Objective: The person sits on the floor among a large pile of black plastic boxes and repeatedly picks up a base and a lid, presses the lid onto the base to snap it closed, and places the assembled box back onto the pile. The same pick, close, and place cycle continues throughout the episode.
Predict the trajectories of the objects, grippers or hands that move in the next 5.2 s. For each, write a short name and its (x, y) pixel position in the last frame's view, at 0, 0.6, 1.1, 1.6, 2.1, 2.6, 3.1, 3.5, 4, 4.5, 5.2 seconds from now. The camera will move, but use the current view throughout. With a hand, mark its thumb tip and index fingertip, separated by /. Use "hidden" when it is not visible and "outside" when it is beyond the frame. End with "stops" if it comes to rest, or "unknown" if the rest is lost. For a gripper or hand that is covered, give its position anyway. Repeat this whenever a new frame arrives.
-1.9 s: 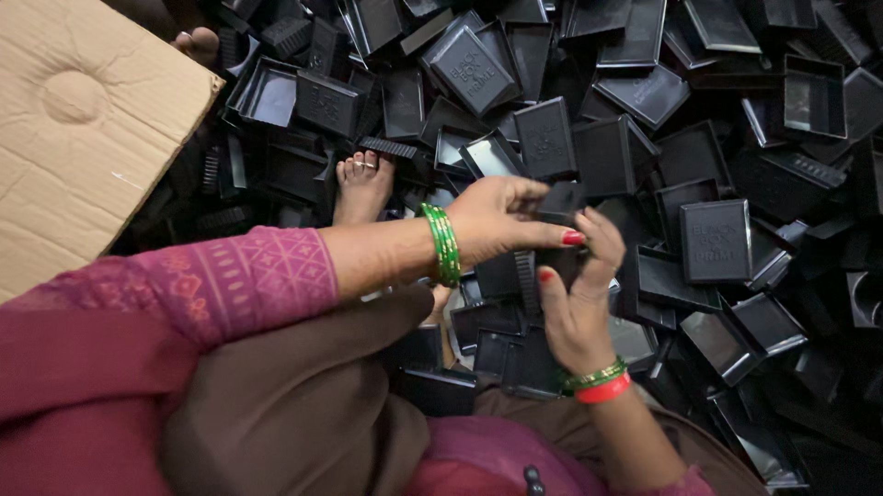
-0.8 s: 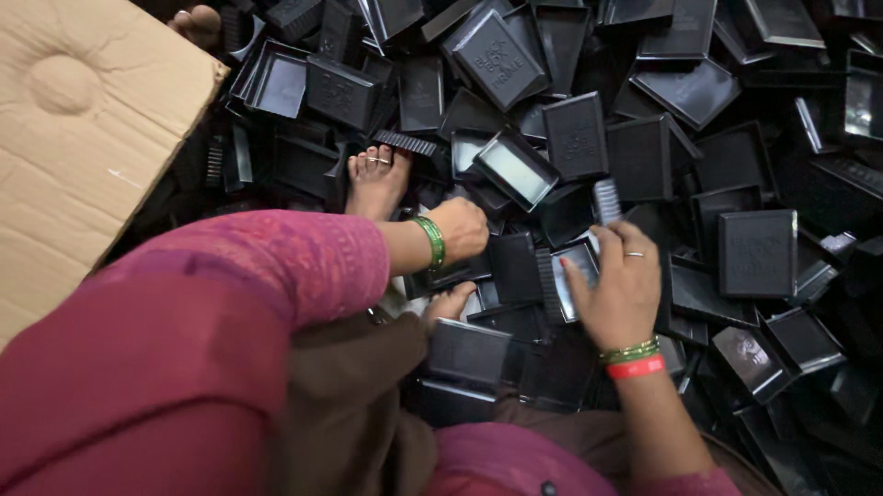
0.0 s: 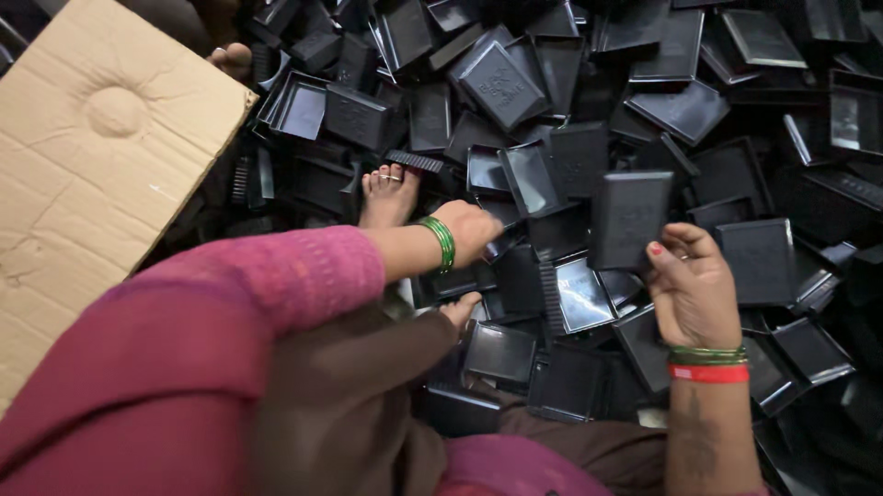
black plastic box lid: (632, 220) (686, 253) (594, 290) (604, 296) (634, 293) (651, 292) (596, 276) (478, 363) (507, 377) stops
black plastic box base: hidden (553, 231) (551, 249) (590, 251) (618, 262) (639, 272) (596, 263) (478, 363) (507, 377) stops
black plastic box base: hidden hidden hidden hidden hidden hidden hidden hidden (529, 264) (632, 225) (578, 260)
black plastic box lid: hidden hidden hidden hidden hidden hidden hidden (441, 256) (470, 275) (527, 231) (556, 220)
left hand: (481, 249)/(486, 238) (497, 259)/(508, 245) (560, 219)/(523, 209) (609, 270)/(567, 228) (635, 290)/(597, 223) (656, 306)/(617, 224) (631, 254)/(573, 242) (495, 356)/(473, 322) (462, 272)/(482, 256) (510, 241)/(517, 220) (585, 238)/(533, 215)
right hand: (653, 245)/(669, 222) (711, 249)/(673, 211) (642, 270)/(560, 247) (663, 274)/(587, 246) (690, 293)/(627, 252) (705, 295)/(631, 260) (616, 276)/(631, 251) (539, 312)/(542, 282) (515, 315)/(537, 240) (635, 227)/(635, 205) (591, 258)/(576, 233)

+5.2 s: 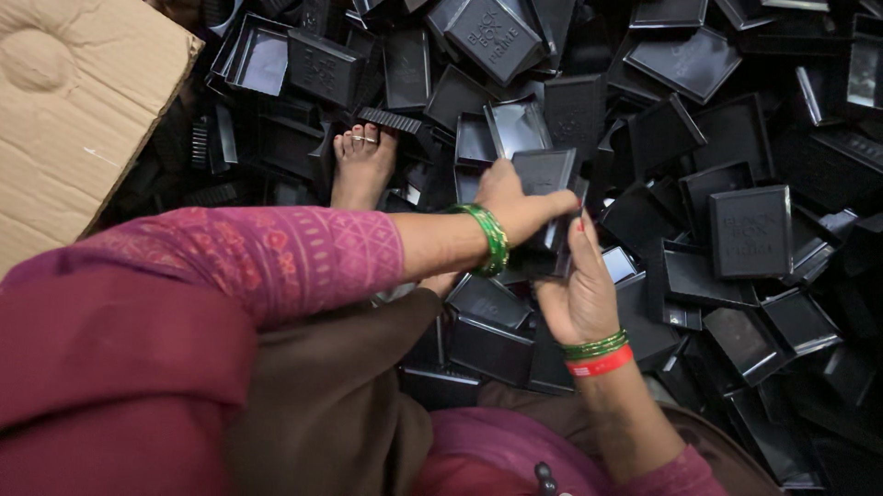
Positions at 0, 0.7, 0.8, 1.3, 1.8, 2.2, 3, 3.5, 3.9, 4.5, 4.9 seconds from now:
black plastic box base: (563, 234) (615, 215) (615, 214) (609, 218) (622, 217) (618, 214) (597, 255) (413, 348) (413, 348) hidden hidden
black plastic box lid: (544, 186) (584, 211) (585, 212) (586, 216) (594, 209) (607, 214) (597, 255) (413, 348) (413, 348) hidden hidden
ribbed black plastic box lid: (566, 260) (566, 260) (566, 260) (566, 260) (566, 260) (566, 260) (566, 260) (566, 260) (563, 240) (700, 202) (646, 218)
black plastic box base: hidden hidden hidden hidden hidden hidden hidden (457, 240) (466, 244) (480, 265) (597, 235)
left hand: (574, 205)/(521, 180) (598, 214)/(604, 199) (601, 217)/(607, 197) (596, 222)/(603, 198) (604, 237)/(600, 191) (607, 267)/(596, 173) (592, 266)/(555, 252) (443, 255)/(441, 214) (444, 245)/(446, 219) (469, 298)/(458, 262) (610, 251)/(622, 208)
right hand: (580, 226)/(565, 200) (615, 223)/(622, 175) (621, 224)/(630, 172) (607, 227)/(641, 165) (613, 226)/(652, 161) (642, 231)/(660, 167) (643, 214)/(618, 227) (505, 266)/(526, 242) (537, 258)/(557, 236) (720, 197)/(723, 182) (675, 210)/(627, 175)

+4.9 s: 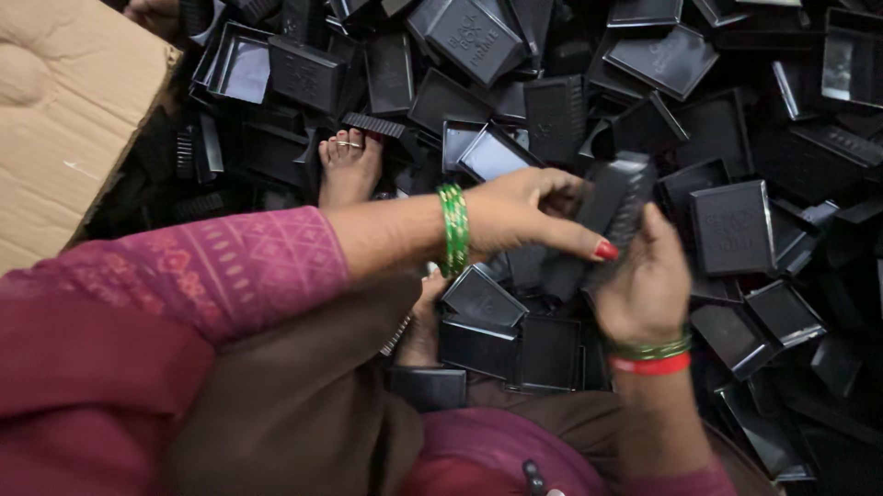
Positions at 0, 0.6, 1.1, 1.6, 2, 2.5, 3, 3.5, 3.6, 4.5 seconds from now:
ribbed black plastic box lid: (618, 220) (615, 237) (604, 240) (600, 247) (540, 270) hidden hidden hidden hidden hidden
black plastic box base: (582, 234) (596, 238) (592, 239) (596, 245) (548, 266) hidden hidden hidden hidden hidden
black plastic box base: hidden hidden hidden hidden hidden hidden hidden (613, 249) (630, 266) (613, 252)
left hand: (593, 250)/(606, 207) (594, 269)/(591, 221) (596, 271)/(589, 211) (587, 236)/(577, 193) (528, 278)/(498, 244) (501, 236)/(474, 184) (464, 245)/(458, 223) (450, 250)/(450, 233) (451, 250)/(450, 232) (593, 256)/(584, 195)
right hand: (658, 207)/(611, 173) (651, 225)/(626, 168) (645, 228)/(631, 170) (634, 226)/(617, 198) (583, 226)/(578, 249) (474, 302)/(473, 279) (483, 247)/(485, 219) (612, 243)/(617, 219) (623, 253)/(640, 236) (615, 240)/(624, 209)

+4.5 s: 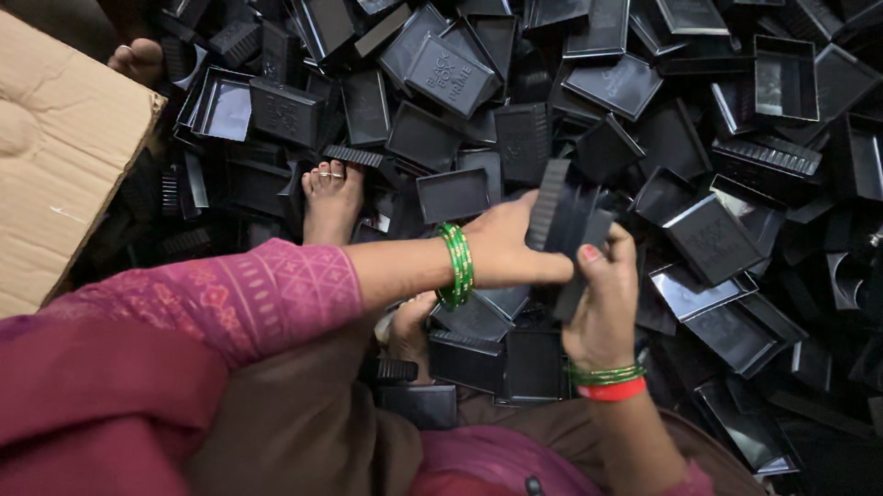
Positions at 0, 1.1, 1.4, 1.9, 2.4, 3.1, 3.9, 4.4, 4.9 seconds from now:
black plastic box base: (586, 262) (570, 258) (576, 266) (576, 258) (602, 269) (601, 264) (605, 257) (609, 275) (581, 268)
ribbed black plastic box lid: (555, 209) (560, 223) (563, 245) (567, 244) (594, 268) (596, 264) (599, 257) (606, 275) (581, 268)
left hand: (567, 267)/(556, 210) (541, 174)/(541, 232) (537, 155)/(546, 214) (555, 169)/(550, 219) (601, 236)/(601, 223) (595, 270)/(602, 209) (597, 270)/(609, 205) (606, 272)/(614, 231) (578, 283)/(548, 260)
right hand: (587, 251)/(594, 221) (539, 264)/(599, 221) (567, 262)/(598, 218) (552, 266)/(594, 226) (625, 248)/(624, 204) (619, 272)/(636, 212) (637, 265)/(639, 211) (670, 236)/(613, 231) (619, 243)/(598, 251)

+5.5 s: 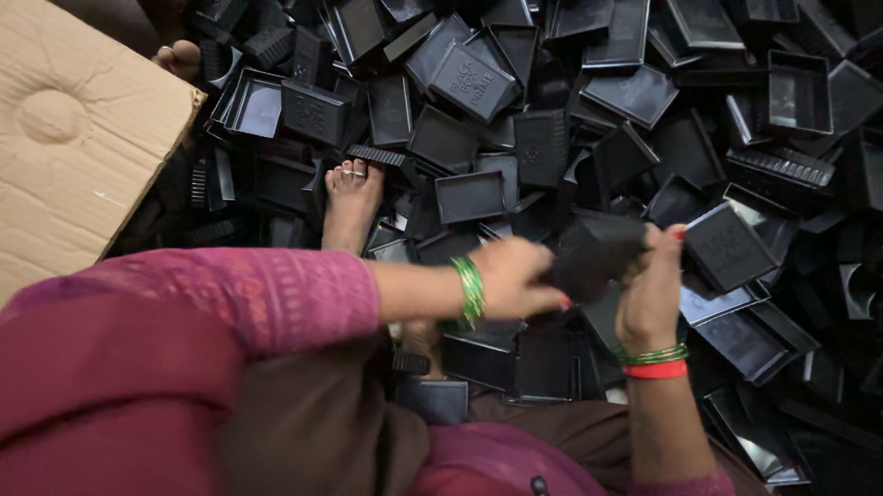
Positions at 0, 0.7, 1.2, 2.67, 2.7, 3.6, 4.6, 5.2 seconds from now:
black plastic box base: (596, 256) (424, 244) (452, 390) stops
ribbed black plastic box lid: (596, 256) (424, 244) (452, 390) stops
black plastic box: hidden (516, 283) (524, 277) (540, 268) (541, 265) (562, 265) (552, 256) (495, 324)
left hand: (565, 305)/(534, 279) (376, 278)/(358, 266) (457, 279)/(449, 252) (535, 242)/(513, 231) (541, 243)/(520, 229) (594, 240)/(576, 197) (566, 222)/(533, 223) (432, 362)/(420, 314)
right hand: (681, 247)/(626, 241) (537, 268)/(548, 259) (544, 261)/(542, 248) (563, 244)/(562, 220) (565, 244)/(563, 220) (610, 249)/(587, 213) (577, 254)/(573, 230) (495, 318)/(480, 292)

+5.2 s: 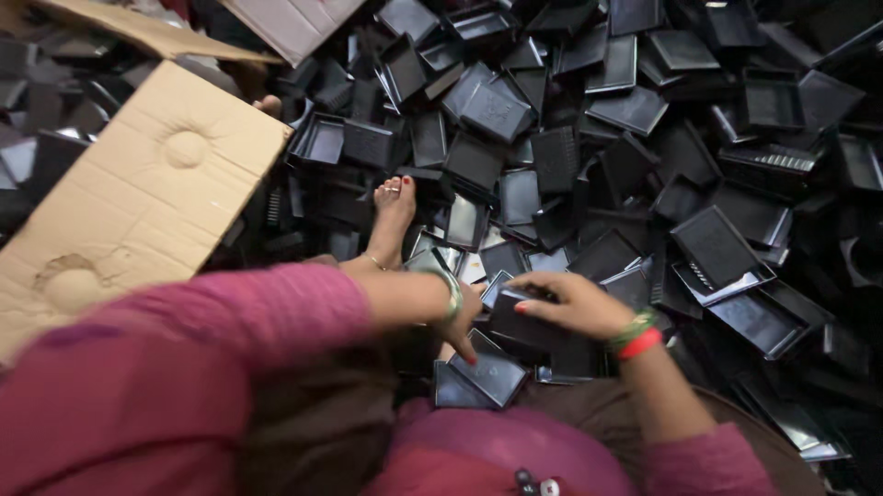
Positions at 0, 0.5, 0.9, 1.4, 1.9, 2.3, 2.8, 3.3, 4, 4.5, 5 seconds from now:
black plastic box base: (490, 366) (490, 366) (497, 401) (450, 355) (432, 354) (442, 343) (411, 331) (412, 332) (424, 358) (206, 218) hidden
ribbed black plastic box lid: (490, 366) (490, 366) (497, 401) (450, 355) (432, 354) (442, 343) (411, 331) (412, 332) (424, 358) (206, 218) hidden
black plastic box: (524, 317) (513, 331) (511, 313) (523, 286) (516, 282) (532, 265) (589, 234) (573, 235) (572, 245) (595, 278) (592, 285)
left hand: (468, 362)/(455, 321) (504, 381)/(475, 326) (486, 283)/(508, 293) (425, 379)/(430, 336) (410, 380)/(429, 331) (434, 375)/(441, 310) (435, 318)/(411, 289) (422, 324)/(424, 304) (441, 352)/(446, 348) (206, 191)/(237, 180) (249, 70)/(191, 30)
right hand: (524, 311)/(509, 290) (518, 358)/(513, 296) (514, 342)/(525, 293) (508, 292)/(523, 252) (510, 315)/(522, 264) (535, 291)/(555, 246) (580, 249)/(602, 218) (567, 258)/(587, 213) (566, 269)/(581, 227) (584, 288)/(600, 255) (585, 289)/(590, 259)

